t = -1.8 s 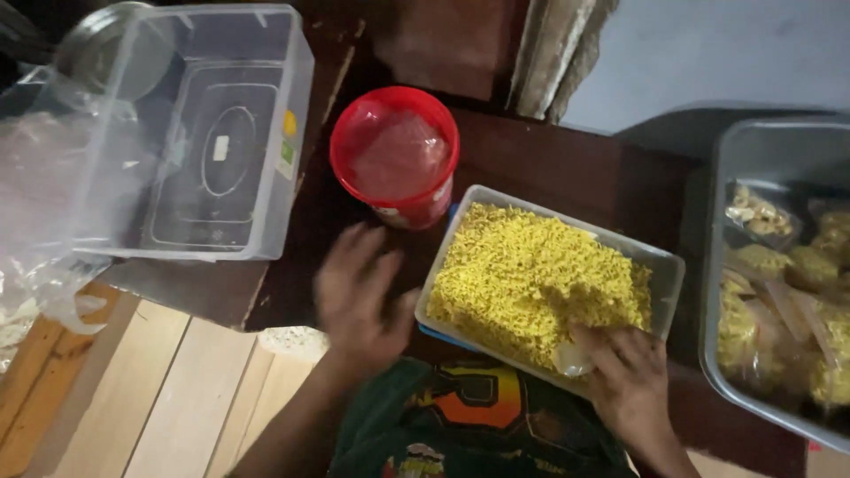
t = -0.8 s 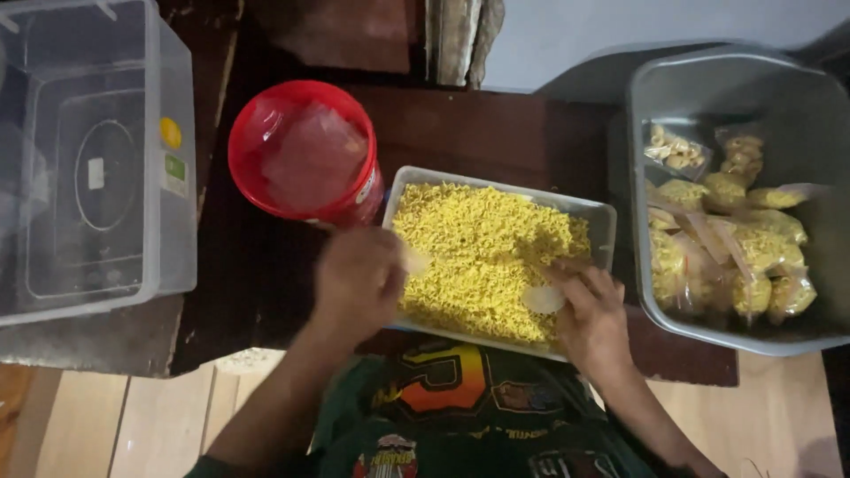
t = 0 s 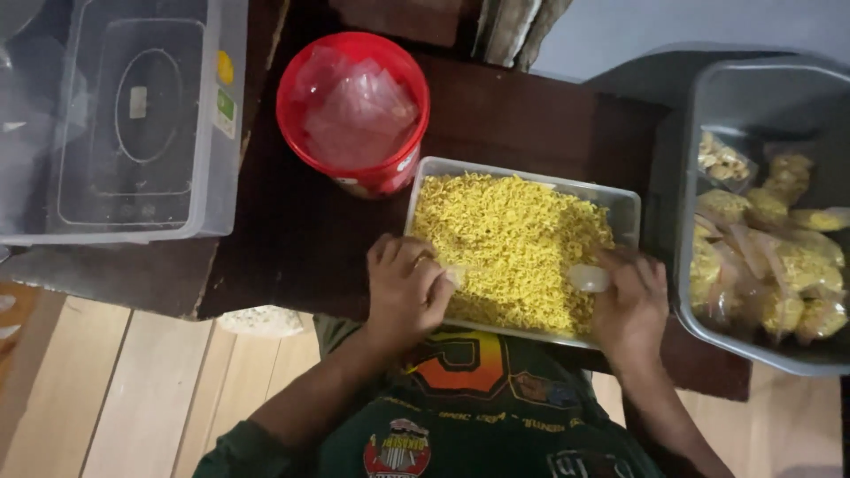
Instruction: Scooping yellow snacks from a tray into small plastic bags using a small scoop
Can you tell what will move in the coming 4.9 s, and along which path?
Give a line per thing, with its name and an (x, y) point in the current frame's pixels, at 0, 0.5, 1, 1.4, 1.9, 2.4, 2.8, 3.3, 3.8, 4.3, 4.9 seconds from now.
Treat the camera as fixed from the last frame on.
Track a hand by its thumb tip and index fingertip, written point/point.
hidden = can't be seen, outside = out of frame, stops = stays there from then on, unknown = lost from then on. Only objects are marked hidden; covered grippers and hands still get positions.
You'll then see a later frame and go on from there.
small translucent plastic scoop: (588, 278) hidden hidden hidden (557, 260) stops
small clear plastic bag: (453, 276) (510, 255) (535, 284) (542, 271) (535, 293) (520, 285) (522, 290) stops
left hand: (442, 265)/(438, 283) (491, 252)/(503, 246) (522, 276)/(516, 276) (525, 266)/(511, 271) (542, 286)/(524, 289) (519, 281)/(506, 282) (527, 289)/(523, 283) (528, 290)/(511, 288) (528, 289)/(524, 283) (526, 292)/(513, 288) (528, 289)/(517, 278)
right hand: (609, 281)/(587, 251) (545, 277)/(547, 255) (555, 281)/(559, 292) (565, 275)/(567, 271) (550, 290)/(540, 290) (536, 287)/(531, 284) (536, 284)/(529, 284) (540, 293)/(533, 291) (543, 290)/(537, 284) (544, 300)/(530, 289) (535, 298)/(528, 293)

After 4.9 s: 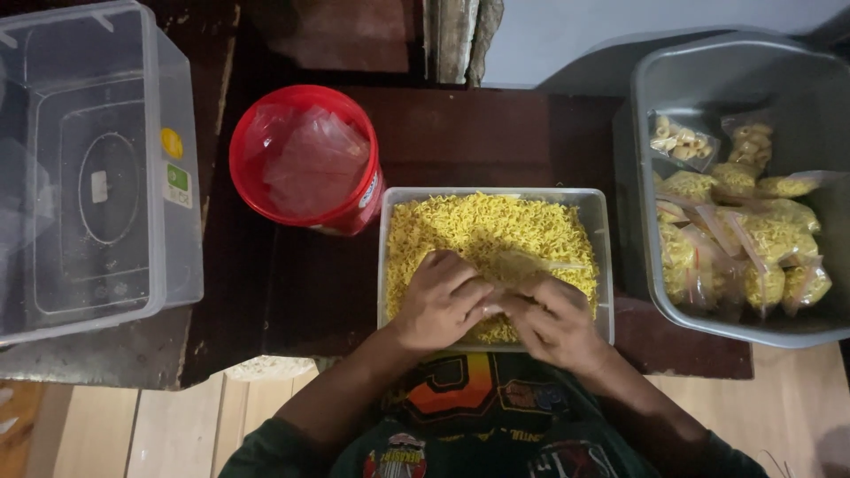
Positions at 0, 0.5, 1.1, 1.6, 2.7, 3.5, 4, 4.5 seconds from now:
small translucent plastic scoop: (534, 264) (534, 264) (534, 264) (534, 264) (505, 265) (547, 248) (533, 267) (520, 261)
small clear plastic bag: (497, 300) (497, 290) (490, 292) (499, 297) (436, 253) (452, 256) (460, 255) (461, 258)
left hand: (500, 297)/(489, 287) (495, 287)/(506, 270) (483, 271)/(500, 255) (496, 294)/(513, 260) (461, 252)/(438, 225) (469, 266)/(454, 233) (462, 261)/(454, 232) (470, 267)/(460, 238)
right hand: (511, 305)/(503, 300) (505, 311)/(494, 296) (503, 305)/(496, 296) (487, 319)/(493, 321) (532, 267)/(528, 262) (577, 257)/(566, 251) (554, 268)/(539, 258) (544, 267)/(536, 259)

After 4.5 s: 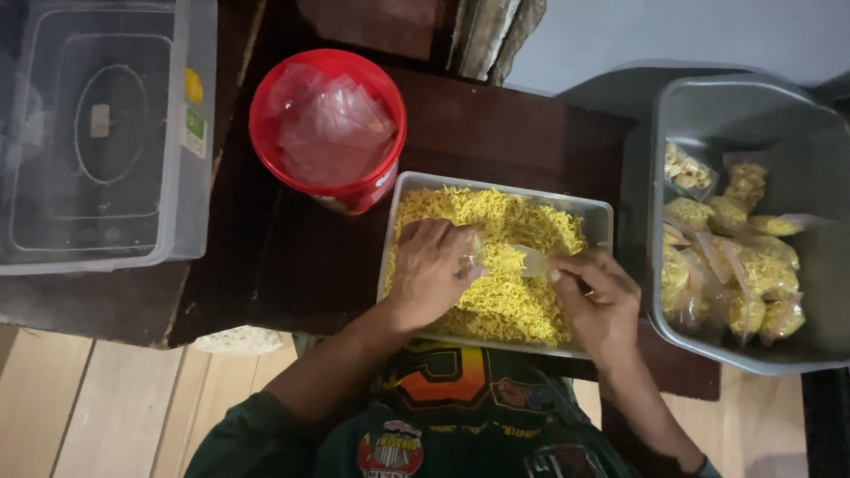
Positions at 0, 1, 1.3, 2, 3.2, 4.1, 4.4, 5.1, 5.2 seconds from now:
small translucent plastic scoop: (530, 262) (538, 278) (536, 279) (526, 263) (542, 272) (488, 259) (554, 246) (529, 266) (529, 265)
left hand: (478, 263)/(474, 233) (483, 255)/(465, 217) (479, 260)/(470, 227) (482, 265)/(477, 231) (479, 264)/(475, 230) (483, 268)/(475, 247) (486, 260)/(469, 224) (484, 267)/(474, 227) (483, 267)/(476, 228)
right hand: (555, 270)/(549, 261) (562, 280)/(554, 275) (558, 281)/(547, 273) (557, 268)/(552, 261) (572, 277)/(559, 268) (513, 264)/(508, 264) (582, 262)/(577, 255) (563, 270)/(551, 258) (560, 271)/(551, 262)

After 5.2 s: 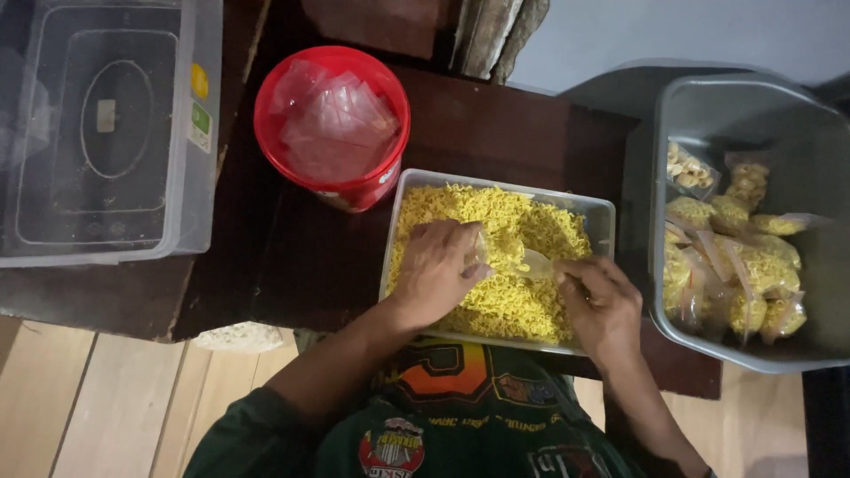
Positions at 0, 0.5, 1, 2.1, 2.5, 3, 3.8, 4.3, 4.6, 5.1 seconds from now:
small translucent plastic scoop: (534, 264) (495, 264) (556, 285) (542, 272) (529, 263) (494, 258) (539, 266) (526, 259) (486, 268) (525, 252)
right hand: (564, 271)/(555, 262) (520, 271)/(507, 266) (585, 291)/(580, 291) (570, 283)/(562, 270) (560, 271)/(550, 263) (534, 265)/(523, 270) (566, 271)/(552, 259) (556, 265)/(549, 257) (502, 268)/(490, 263) (569, 264)/(556, 260)

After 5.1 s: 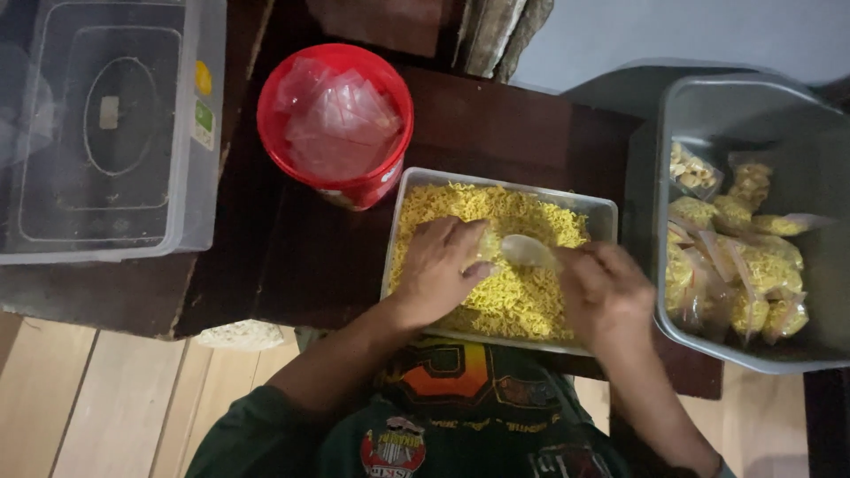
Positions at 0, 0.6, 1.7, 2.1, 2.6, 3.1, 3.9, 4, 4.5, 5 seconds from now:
small translucent plastic scoop: (527, 251) (567, 294) (538, 262) (488, 266) (552, 250) (545, 262) (499, 259) (490, 264) (553, 236) (537, 256)
right hand: (570, 263)/(558, 259) (601, 301)/(593, 292) (572, 268)/(561, 260) (502, 273)/(494, 268) (584, 267)/(579, 265) (572, 272)/(562, 260) (528, 266)/(513, 258) (508, 268)/(494, 263) (585, 258)/(577, 249) (570, 267)/(558, 254)

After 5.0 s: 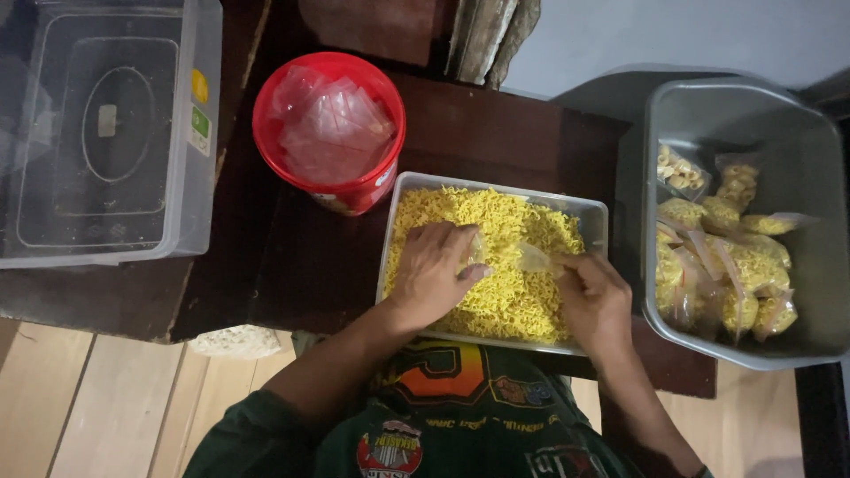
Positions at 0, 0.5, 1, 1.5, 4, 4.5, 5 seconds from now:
small translucent plastic scoop: (533, 258) (493, 267) (548, 260) (524, 265) (514, 266) stops
left hand: (488, 265)/(476, 229) (486, 275)/(484, 240) (489, 269)/(477, 229) (489, 266)/(476, 232) (488, 270)/(466, 247) (487, 268)/(469, 234) (489, 267)/(472, 231)
right hand: (564, 268)/(553, 256) (525, 273)/(510, 271) (579, 275)/(568, 266) (551, 279)/(542, 267) unknown

